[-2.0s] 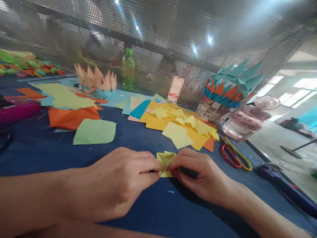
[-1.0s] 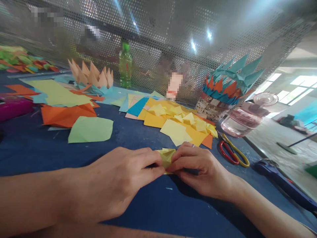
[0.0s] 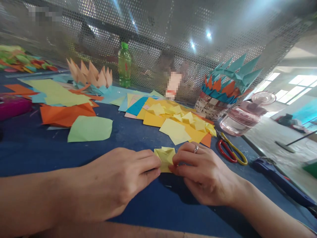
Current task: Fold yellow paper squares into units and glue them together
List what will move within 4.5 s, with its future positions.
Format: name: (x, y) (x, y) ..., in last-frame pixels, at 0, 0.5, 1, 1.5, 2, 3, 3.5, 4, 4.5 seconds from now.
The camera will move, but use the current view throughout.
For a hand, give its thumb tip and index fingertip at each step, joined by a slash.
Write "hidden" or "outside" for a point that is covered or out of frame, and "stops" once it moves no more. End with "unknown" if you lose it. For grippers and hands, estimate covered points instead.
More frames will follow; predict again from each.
left hand: (139, 178)/(160, 179) (141, 177)/(159, 180) (139, 172)/(158, 176) (140, 170)/(167, 166) (144, 169)/(163, 173) (146, 168)/(161, 174) (142, 174)/(163, 174) (145, 173)/(160, 178) (144, 172)/(163, 177)
right hand: (182, 172)/(176, 178) (183, 170)/(179, 181) (180, 156)/(169, 159) (173, 164)/(170, 168) (174, 164)/(168, 168) (178, 166)/(169, 173) (179, 166)/(170, 174) (179, 166)/(170, 175) (184, 169)/(177, 178)

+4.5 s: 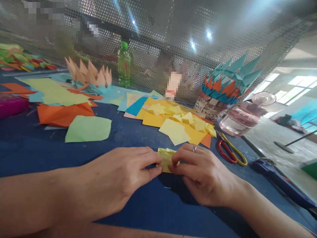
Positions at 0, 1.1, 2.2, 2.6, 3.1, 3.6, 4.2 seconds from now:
folded yellow paper unit: (167, 161) (169, 160) (164, 157) (164, 161) (163, 175) (161, 167) (158, 167)
left hand: (143, 174)/(162, 178) (141, 170)/(162, 175) (154, 154)/(161, 155) (145, 157)/(159, 160) (155, 178)/(154, 179) (157, 163)/(147, 172) (151, 162)/(144, 168)
right hand: (183, 171)/(176, 180) (184, 150)/(178, 152) (174, 158)/(178, 160) (180, 159)/(179, 164) (179, 172)/(181, 183) (165, 165)/(170, 173) (161, 164)/(161, 157)

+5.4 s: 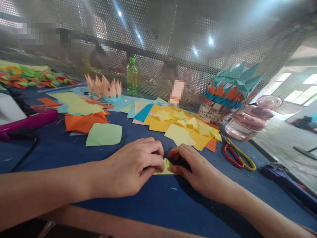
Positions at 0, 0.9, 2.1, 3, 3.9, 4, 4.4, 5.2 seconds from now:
folded yellow paper unit: (166, 168) (168, 168) (167, 165) (170, 157) (167, 163) (167, 164) (165, 164) (162, 169)
left hand: (155, 164)/(161, 175) (155, 167)/(162, 181) (163, 166)/(163, 173) (159, 155)/(155, 166) (163, 162)/(168, 158) (162, 164)/(168, 156) (161, 162)/(161, 161) (155, 170)/(155, 164)
right hand: (173, 166)/(170, 162) (176, 167)/(168, 161) (171, 169)/(175, 177) (176, 160)/(181, 169) (172, 161)/(173, 166) (174, 160)/(175, 160) (170, 166)/(171, 164) (170, 169)/(169, 169)

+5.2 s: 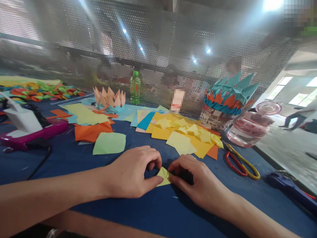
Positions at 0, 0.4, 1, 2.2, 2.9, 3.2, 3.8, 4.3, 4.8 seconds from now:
left hand: (157, 178)/(157, 171) (156, 177)/(158, 171) (157, 176)/(160, 175) (156, 174)/(161, 181) (158, 176)/(160, 185) (157, 176)/(157, 185) (150, 182)/(154, 187) (152, 184)/(150, 190) (156, 195)/(157, 194)
right hand: (172, 177)/(171, 177) (173, 177)/(172, 175) (173, 177)/(169, 179) (173, 177)/(170, 183) (175, 178)/(171, 188) (175, 180)/(174, 191) (179, 186)/(174, 194) (180, 183)/(176, 193) (182, 184)/(180, 197)

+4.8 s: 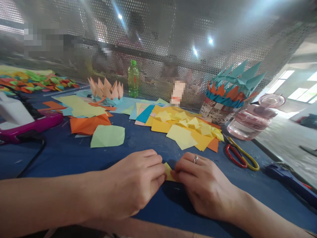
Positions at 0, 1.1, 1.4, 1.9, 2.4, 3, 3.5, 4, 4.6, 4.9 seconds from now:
folded yellow paper unit: (168, 173) (166, 173) (162, 173) (162, 174) (167, 167) (204, 125) hidden hidden hidden hidden
pale yellow paper square: (181, 137) (181, 137) (181, 137) (181, 137) (181, 137) (181, 137) (182, 135) (179, 135) (166, 148) (166, 152)
left hand: (156, 187)/(158, 186) (150, 172)/(155, 182) (153, 154)/(164, 161) (166, 157)/(163, 163) (167, 162)/(157, 170) (164, 154)/(162, 158) (164, 152)/(163, 157) (162, 145)/(163, 144) (169, 147)/(166, 147) (170, 150)/(170, 149)
right hand: (184, 176)/(181, 188) (173, 166)/(172, 166) (166, 174)/(170, 167) (170, 173)/(174, 171) (170, 167)/(172, 168) (206, 129)/(203, 133) (184, 140)/(194, 139) (185, 139)/(187, 137) (188, 151)/(181, 135) (180, 158)/(174, 147)

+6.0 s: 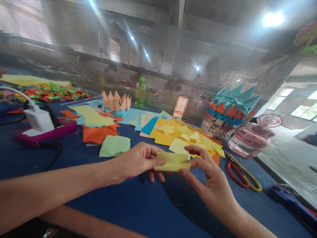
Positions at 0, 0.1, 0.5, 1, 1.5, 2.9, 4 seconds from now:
pale yellow paper square: (172, 162) (173, 163) (173, 162) (176, 159) (176, 162) (174, 165) (170, 173)
left hand: (172, 164)/(173, 166) (168, 167)/(178, 166) (176, 170)/(179, 161) (170, 163)/(165, 162) (169, 162)/(161, 162) (170, 163)/(168, 160) (172, 180)/(164, 187)
right hand: (183, 170)/(186, 175) (182, 167)/(191, 177) (179, 168)/(191, 179) (182, 165)/(193, 177) (183, 166)/(193, 176) (182, 164)/(186, 174) (174, 182)/(173, 187)

